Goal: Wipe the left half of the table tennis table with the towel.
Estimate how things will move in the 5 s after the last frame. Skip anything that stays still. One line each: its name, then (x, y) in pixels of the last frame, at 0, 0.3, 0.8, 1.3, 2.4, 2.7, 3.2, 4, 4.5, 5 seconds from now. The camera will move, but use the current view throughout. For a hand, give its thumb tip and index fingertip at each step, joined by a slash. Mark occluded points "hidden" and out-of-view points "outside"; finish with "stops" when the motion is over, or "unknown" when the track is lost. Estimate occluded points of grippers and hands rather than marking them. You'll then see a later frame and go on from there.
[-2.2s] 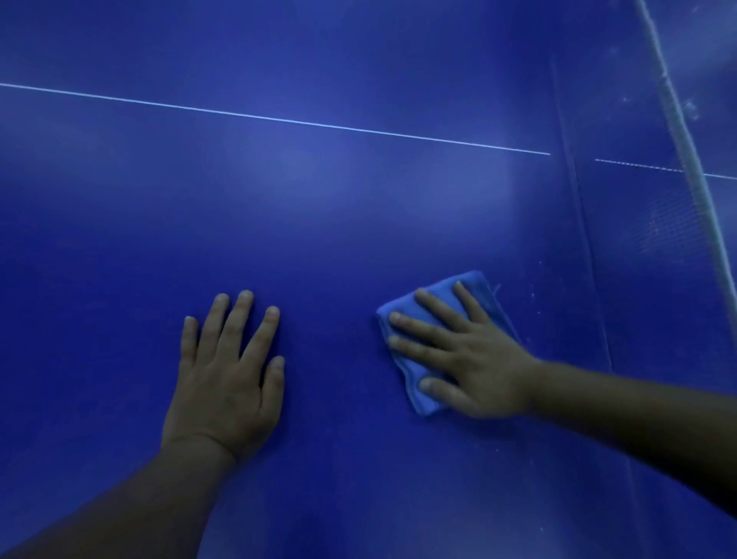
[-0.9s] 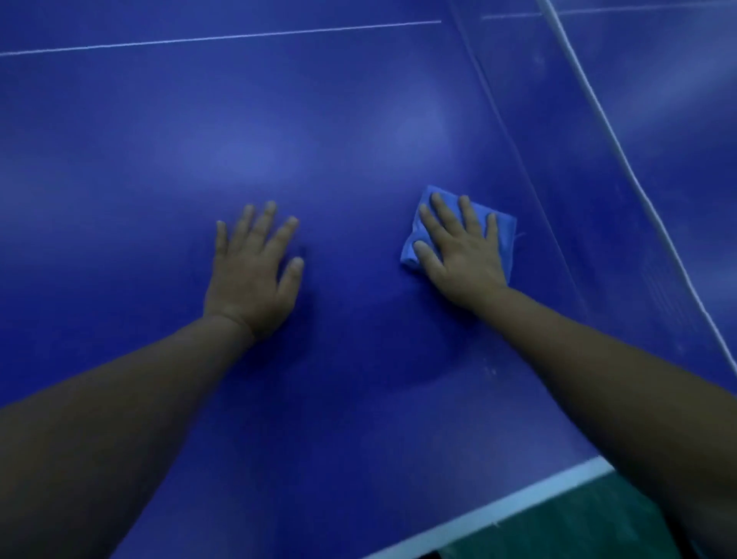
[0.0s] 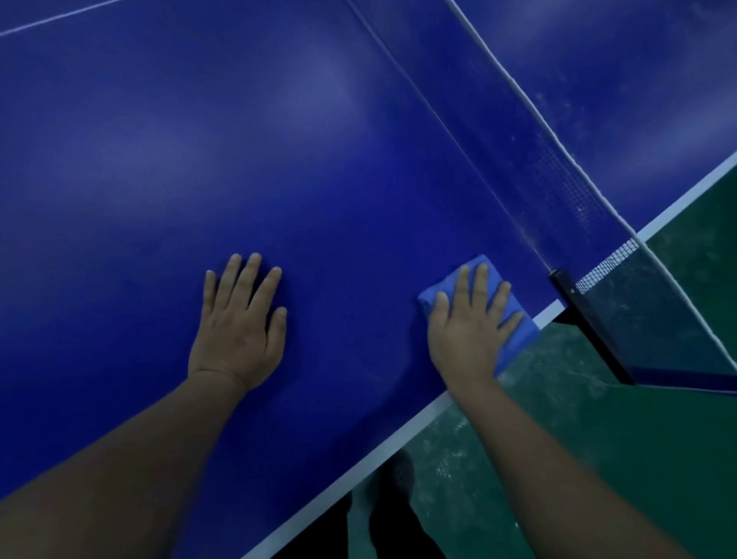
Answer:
blue towel: (478, 311) (484, 319) (446, 287) (438, 294) (470, 307) (429, 226) (352, 79) (315, 29) (252, 5) outside
left hand: (280, 306)/(270, 268) (278, 309)/(271, 273) (277, 309)/(270, 273) (252, 332)/(247, 291) (277, 341)/(266, 307) (282, 215)/(268, 190) (262, 131)/(239, 116) (260, 141)/(241, 127) (263, 147)/(241, 128) (264, 151)/(241, 124)
right hand: (444, 294)/(471, 268) (445, 319)/(462, 284) (411, 295)/(415, 255) (398, 288)/(417, 249) (435, 326)/(431, 286) (396, 249)/(388, 213) (320, 93)/(316, 62) (279, 29)/outside outside outside

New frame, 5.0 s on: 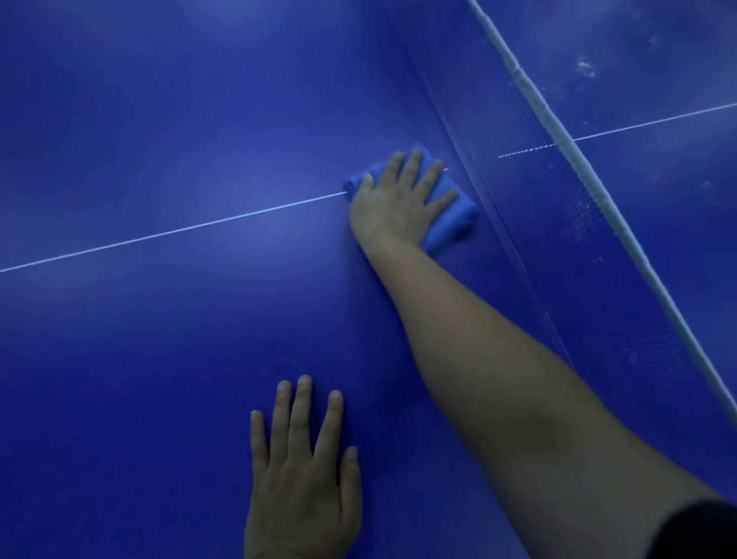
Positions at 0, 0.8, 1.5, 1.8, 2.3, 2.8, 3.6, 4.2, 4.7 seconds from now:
blue towel: (415, 199) (526, 351) outside outside outside outside outside outside outside
left hand: (348, 452)/(331, 393) (360, 461)/(330, 390) outside outside outside outside outside outside outside
right hand: (374, 176)/(408, 155) (492, 324)/(526, 297) outside outside outside outside outside outside outside

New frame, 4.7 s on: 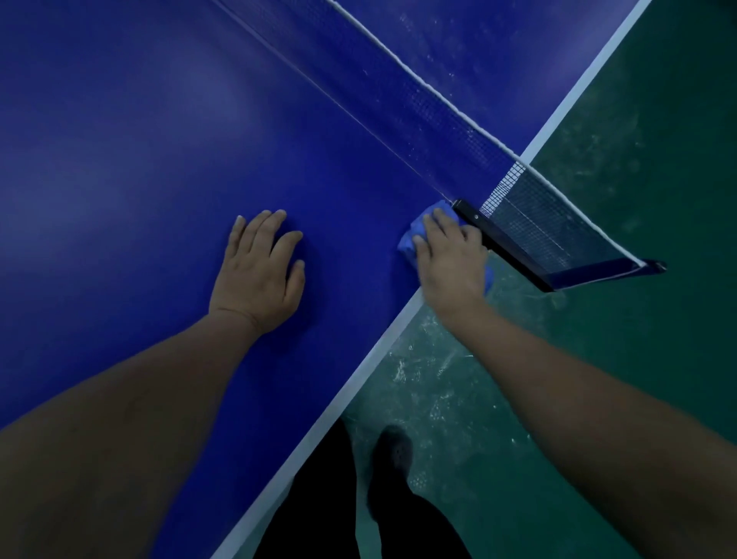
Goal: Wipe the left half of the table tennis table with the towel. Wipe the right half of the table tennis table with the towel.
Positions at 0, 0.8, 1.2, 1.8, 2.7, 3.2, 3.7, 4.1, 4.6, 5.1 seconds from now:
blue towel: (442, 246) (586, 345) (715, 271) (681, 76) (356, 44) (415, 114) (443, 125) (438, 125) (471, 144) (480, 149)
left hand: (297, 260)/(290, 235) (497, 346)/(487, 321) (689, 314)/(661, 289) (681, 144)/(639, 137) (523, 184)/(494, 200) (538, 195)/(507, 217) (544, 210)/(515, 230) (543, 211)/(513, 235) (549, 208)/(516, 235) (552, 208)/(517, 236)
right hand: (421, 232)/(428, 208) (586, 352)/(581, 328) (724, 273)/(703, 257) (694, 67)/(661, 64) (342, 61)/(307, 51) (427, 135)/(385, 144) (460, 143)/(424, 160) (456, 153)/(425, 160) (492, 177)/(462, 191) (494, 180)/(464, 193)

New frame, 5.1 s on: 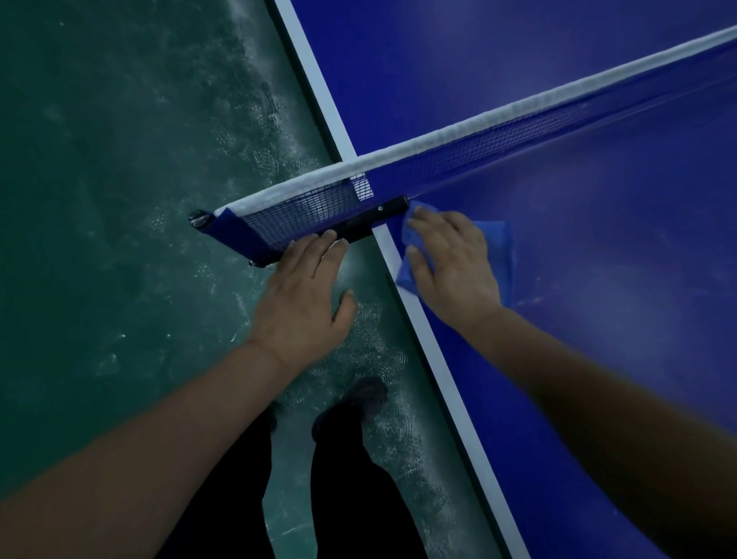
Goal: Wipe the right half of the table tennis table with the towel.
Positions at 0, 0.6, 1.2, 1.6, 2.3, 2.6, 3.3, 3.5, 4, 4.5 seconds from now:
blue towel: (455, 254) (430, 269) (563, 240) (501, 290) (672, 292) (633, 308) (647, 394) (486, 366) (504, 390) (515, 404)
left hand: (347, 291)/(336, 247) (349, 293)/(337, 247) (347, 292)/(336, 246) (368, 252)/(371, 220) (470, 269)/(486, 231) (466, 274)/(487, 240) (470, 270)/(490, 245) (470, 269)/(491, 245) (468, 269)/(493, 242) (467, 275)/(492, 250)
right hand: (413, 246)/(413, 221) (383, 269)/(383, 240) (533, 213)/(549, 185) (469, 292)/(464, 251) (651, 257)/(677, 238) (598, 288)/(609, 257) (643, 341)/(686, 343) (447, 329)/(479, 305) (478, 348)/(516, 332) (486, 363)/(518, 348)

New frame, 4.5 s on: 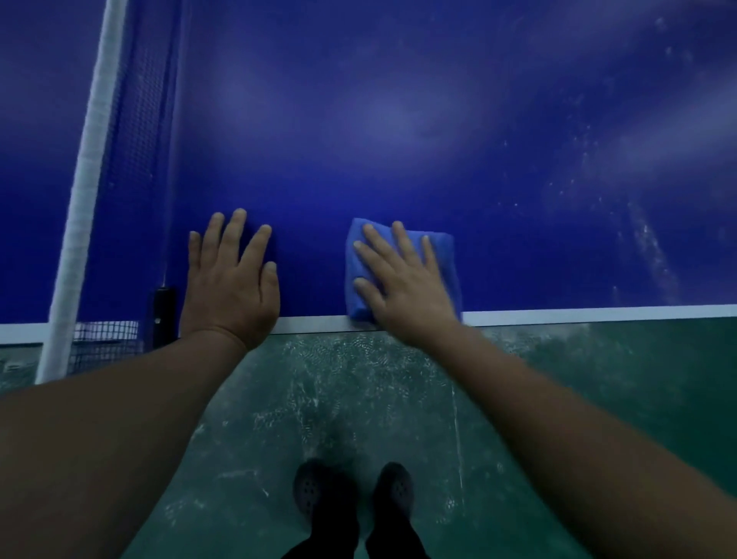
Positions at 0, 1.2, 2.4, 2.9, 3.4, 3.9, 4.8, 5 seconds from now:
blue towel: (402, 270) (388, 147) (371, 37) (336, 68) (287, 17) (302, 72) (258, 49) outside
left hand: (268, 262)/(257, 225) (270, 264)/(259, 236) (291, 233)/(269, 209) (292, 235)/(270, 211) (292, 235)/(270, 209) (294, 233)/(274, 211) (259, 102)/(223, 69) (260, 107)/(236, 82)
right hand: (359, 279)/(360, 243) (348, 130)/(359, 100) (338, 32)/(338, 4) (301, 75)/(290, 48) (249, 14)/outside (277, 87)/(254, 60) (238, 84)/(210, 66) outside

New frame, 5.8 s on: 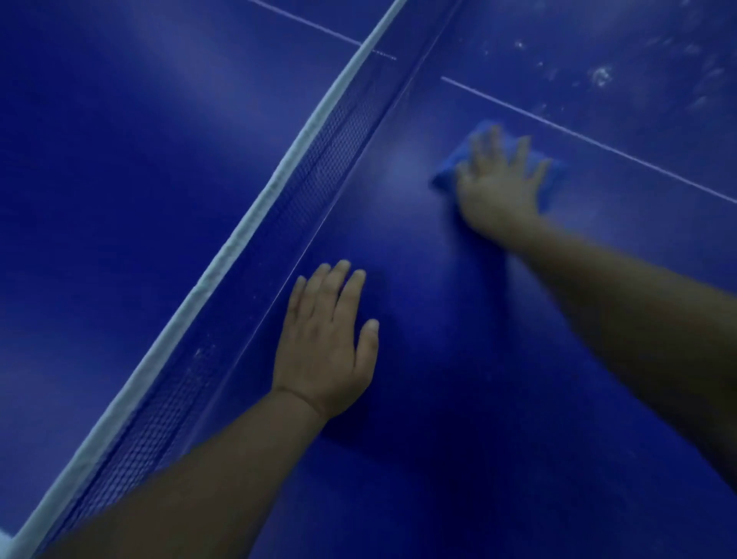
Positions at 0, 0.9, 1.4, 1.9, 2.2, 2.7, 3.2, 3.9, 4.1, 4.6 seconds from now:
blue towel: (499, 179) (429, 119) (415, 119) (481, 135) (613, 179) (630, 181) (686, 213) (537, 312) (665, 240) (532, 185)
left hand: (369, 318)/(353, 276) (375, 277)/(369, 246) (373, 277)/(367, 248) (373, 276)/(368, 248) (376, 275)/(369, 247) (378, 273)/(369, 245) (377, 274)/(366, 245) (376, 274)/(365, 243) (376, 274)/(365, 243) (377, 272)/(364, 236)
right hand: (461, 168)/(473, 138) (396, 121)/(396, 94) (372, 116)/(385, 95) (450, 111)/(475, 92) (584, 155)/(614, 142) (603, 154)/(633, 145) (663, 181)/(696, 172) (510, 335)/(491, 295) (627, 219)/(647, 196) (490, 188)/(492, 156)

